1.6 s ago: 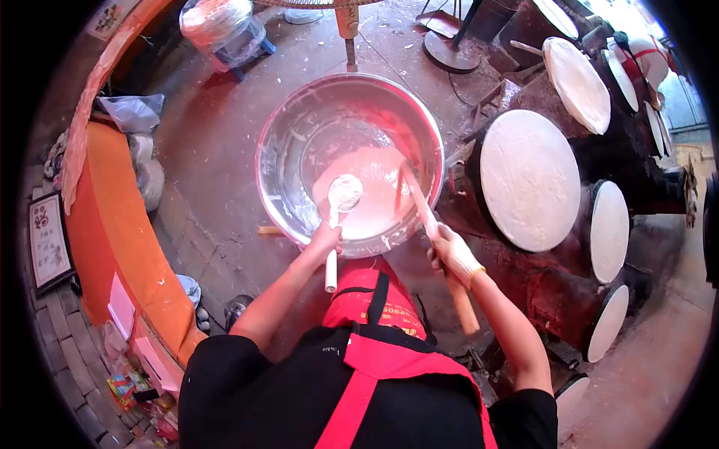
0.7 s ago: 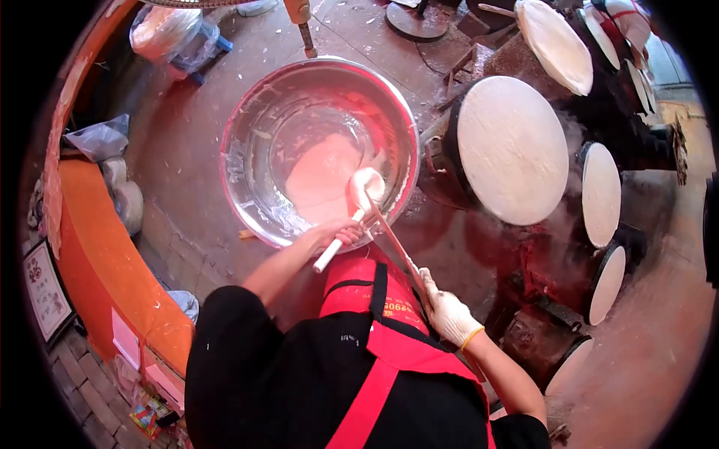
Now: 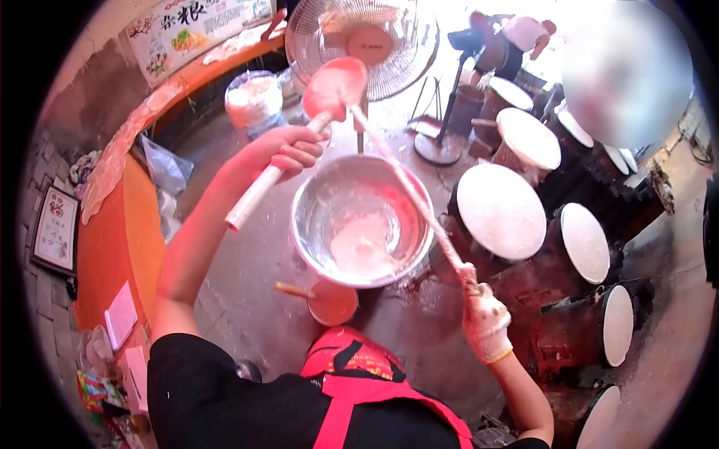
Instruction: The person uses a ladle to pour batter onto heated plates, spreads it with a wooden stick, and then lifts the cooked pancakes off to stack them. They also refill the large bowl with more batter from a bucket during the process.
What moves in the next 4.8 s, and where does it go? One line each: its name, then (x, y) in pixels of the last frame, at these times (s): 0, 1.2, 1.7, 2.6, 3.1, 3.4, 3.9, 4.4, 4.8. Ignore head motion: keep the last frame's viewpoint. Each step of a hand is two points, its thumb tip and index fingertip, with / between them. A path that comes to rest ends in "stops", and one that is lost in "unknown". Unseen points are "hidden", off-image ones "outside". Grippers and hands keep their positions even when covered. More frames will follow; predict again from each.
ladle with white handle: (335, 90) outside outside outside outside (489, 447) (474, 445) (468, 447) outside
long flat wooden stick: (440, 236) outside outside outside outside outside outside outside outside
left hand: (316, 137)/(321, 137) outside outside outside (469, 446)/(468, 443) (455, 443)/(452, 440) (436, 447)/(433, 443) outside outside
right hand: (473, 297)/(471, 264) outside outside outside outside outside outside outside outside

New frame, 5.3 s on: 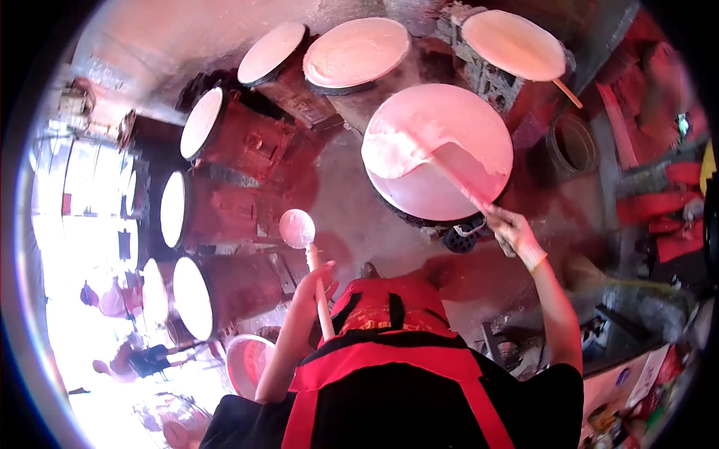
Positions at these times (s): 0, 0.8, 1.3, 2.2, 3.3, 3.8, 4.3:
ladle with white handle: (297, 229) (235, 222) (241, 222) (289, 213) (331, 212) (364, 190) (370, 163)
long flat wooden stick: (472, 196) (343, 146) (372, 219) (402, 241) (469, 237) (437, 236) (415, 231)
left hand: (327, 267)/(332, 265) (252, 261)/(256, 255) (255, 260)/(262, 255) (304, 260)/(311, 259) (323, 259)/(327, 260) (348, 230)/(347, 234) (358, 201)/(359, 205)
right hand: (491, 220)/(485, 208) (339, 148)/(336, 144) (366, 224)/(380, 216) (406, 264)/(407, 252) (455, 242)/(466, 232) (434, 264)/(441, 250) (414, 246)/(418, 236)

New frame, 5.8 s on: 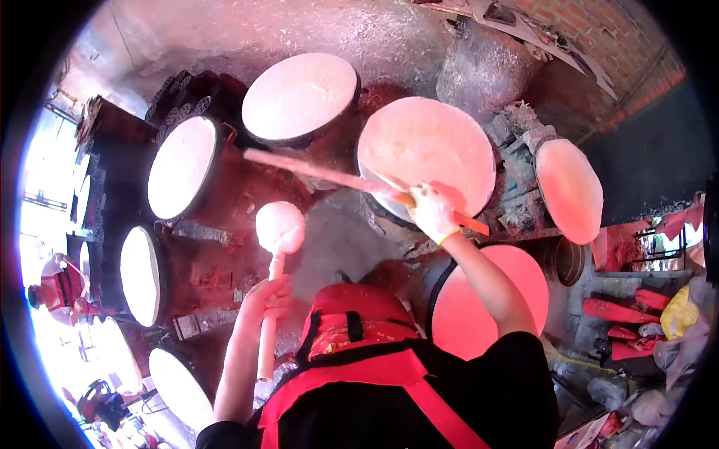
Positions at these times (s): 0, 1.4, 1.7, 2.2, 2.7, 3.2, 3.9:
ladle with white handle: (280, 229) (489, 156) (489, 138) (440, 88) (301, 118) (291, 149) (268, 195)
long flat wooden stick: (365, 185) (565, 228) (502, 212) (432, 192) (411, 185) (432, 184) (435, 189)
large thin round pancake: (427, 155) (569, 188) stops
left hand: (281, 278)/(285, 279) (458, 168)/(455, 171) (451, 149)/(455, 145) (398, 111)/(393, 115) (300, 165)/(292, 173) (299, 195)/(293, 202) (298, 223)/(307, 221)
right hand: (404, 203)/(411, 192) (563, 229)/(553, 226) (487, 236)/(498, 228) (428, 198)/(435, 194) (412, 175)/(422, 171) (429, 186)/(436, 179) (446, 210)/(441, 198)

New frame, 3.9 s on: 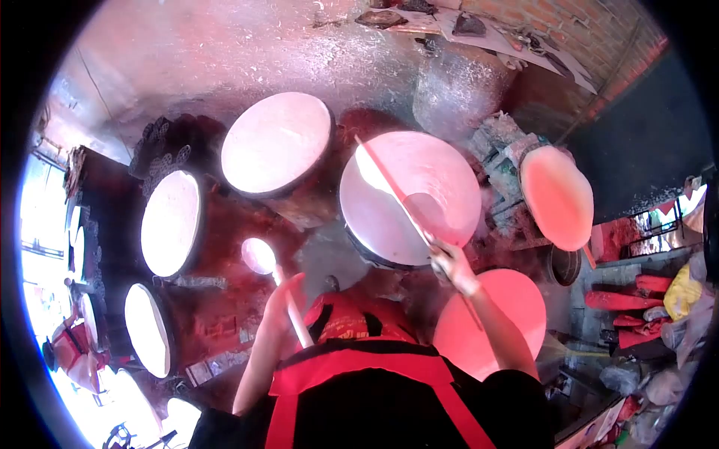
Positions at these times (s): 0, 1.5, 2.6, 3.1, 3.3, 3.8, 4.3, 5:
ladle with white handle: (258, 256) (251, 247) (213, 266) (258, 268) (271, 271) (302, 255) (328, 258) (381, 211)
long flat wooden stick: (420, 230) (418, 308) (331, 266) (398, 284) (445, 261) (436, 281) (409, 260) (391, 283)
left hand: (292, 280)/(300, 277) (263, 288)/(271, 289) (232, 300)/(241, 297) (281, 306)/(288, 307) (297, 312)/(304, 312) (301, 303)/(302, 303) (312, 303)/(318, 304) (375, 252)/(375, 249)
right hand: (433, 251)/(428, 238) (400, 340)/(393, 329) (329, 276)/(336, 266) (399, 307)/(396, 301) (447, 271)/(439, 276) (432, 279)/(446, 268) (401, 276)/(408, 266) (385, 302)/(390, 290)

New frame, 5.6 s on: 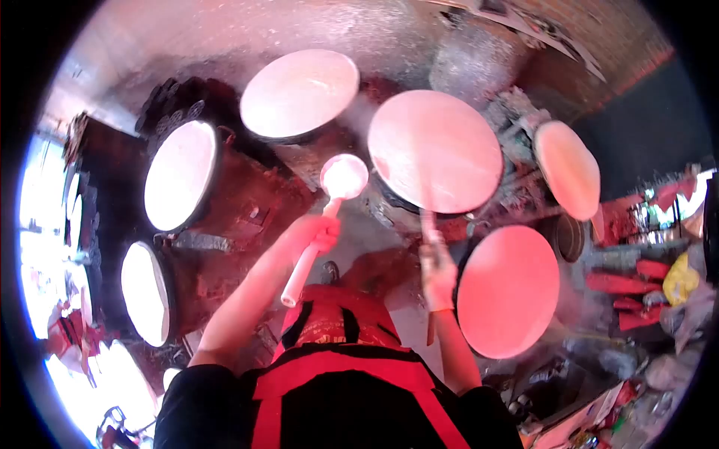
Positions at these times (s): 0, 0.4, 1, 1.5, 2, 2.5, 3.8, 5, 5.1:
ladle with white handle: (344, 178) (223, 242) (152, 350) (221, 433) outside outside outside hidden outside
long flat wooden stick: (428, 224) (317, 220) (148, 297) (150, 326) (132, 339) (121, 348) outside outside outside
large thin round pancake: (145, 293) (145, 293) (145, 293) (145, 293) (115, 377) (140, 377) stops
left hand: (335, 222)/(337, 223) (238, 272)/(237, 276) (169, 349)/(171, 349) (228, 420)/(228, 418) outside outside outside outside outside
right hand: (430, 249)/(436, 235) (327, 259)/(336, 236) (161, 269)/(152, 269) (133, 297)/(133, 298) (85, 395)/(84, 390) (119, 356)/(122, 354) outside outside outside

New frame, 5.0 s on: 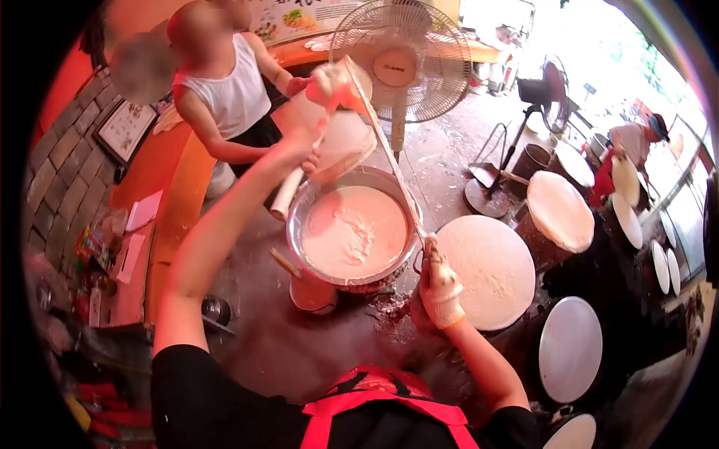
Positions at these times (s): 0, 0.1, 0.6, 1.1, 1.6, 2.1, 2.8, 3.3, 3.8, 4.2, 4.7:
ladle with white handle: (329, 88) (351, 137) (476, 252) (629, 354) (608, 371) (632, 332) (548, 337) (541, 338) (517, 360) (522, 366) (532, 364)
long flat wooden stick: (407, 196) (406, 227) (518, 341) (614, 376) (572, 414) (568, 411) (572, 389) (587, 387) (589, 382) (588, 379) (576, 389)
left hand: (325, 122)/(325, 140) (333, 153)/(337, 166) (437, 247)/(441, 264) (610, 358)/(612, 347) (590, 379)/(590, 372) (601, 355)/(596, 359) (522, 380)/(522, 379) (524, 386)/(521, 386) (510, 405)/(509, 403) (515, 414)/(512, 407) (519, 412)/(516, 404)
right hand: (428, 267)/(433, 236) (420, 268)/(421, 237) (497, 383)/(507, 370) (596, 414)/(601, 405) (560, 425)/(566, 421) (566, 415)/(569, 411) (572, 391)/(576, 388) (587, 389)/(587, 384) (591, 392)/(587, 387) (592, 391)/(585, 385) (579, 412)/(574, 405)

